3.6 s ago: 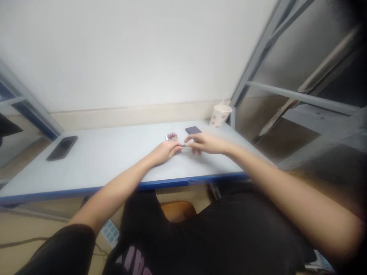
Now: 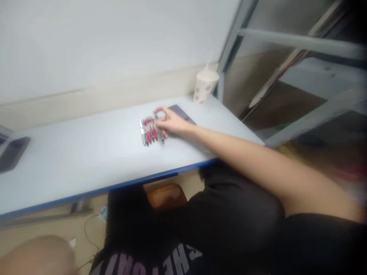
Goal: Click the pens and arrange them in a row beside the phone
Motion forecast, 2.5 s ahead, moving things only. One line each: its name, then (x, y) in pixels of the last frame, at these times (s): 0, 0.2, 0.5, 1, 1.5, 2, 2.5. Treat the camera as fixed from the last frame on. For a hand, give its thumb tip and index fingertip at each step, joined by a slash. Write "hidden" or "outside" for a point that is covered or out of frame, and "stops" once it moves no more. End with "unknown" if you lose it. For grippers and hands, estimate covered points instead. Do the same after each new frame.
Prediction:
right hand: (155, 127)/(153, 114) (157, 129)/(156, 117) (160, 132)/(156, 121) (156, 132)/(152, 122) (153, 126)/(151, 117) (156, 125)/(153, 118) (155, 128)/(153, 120)

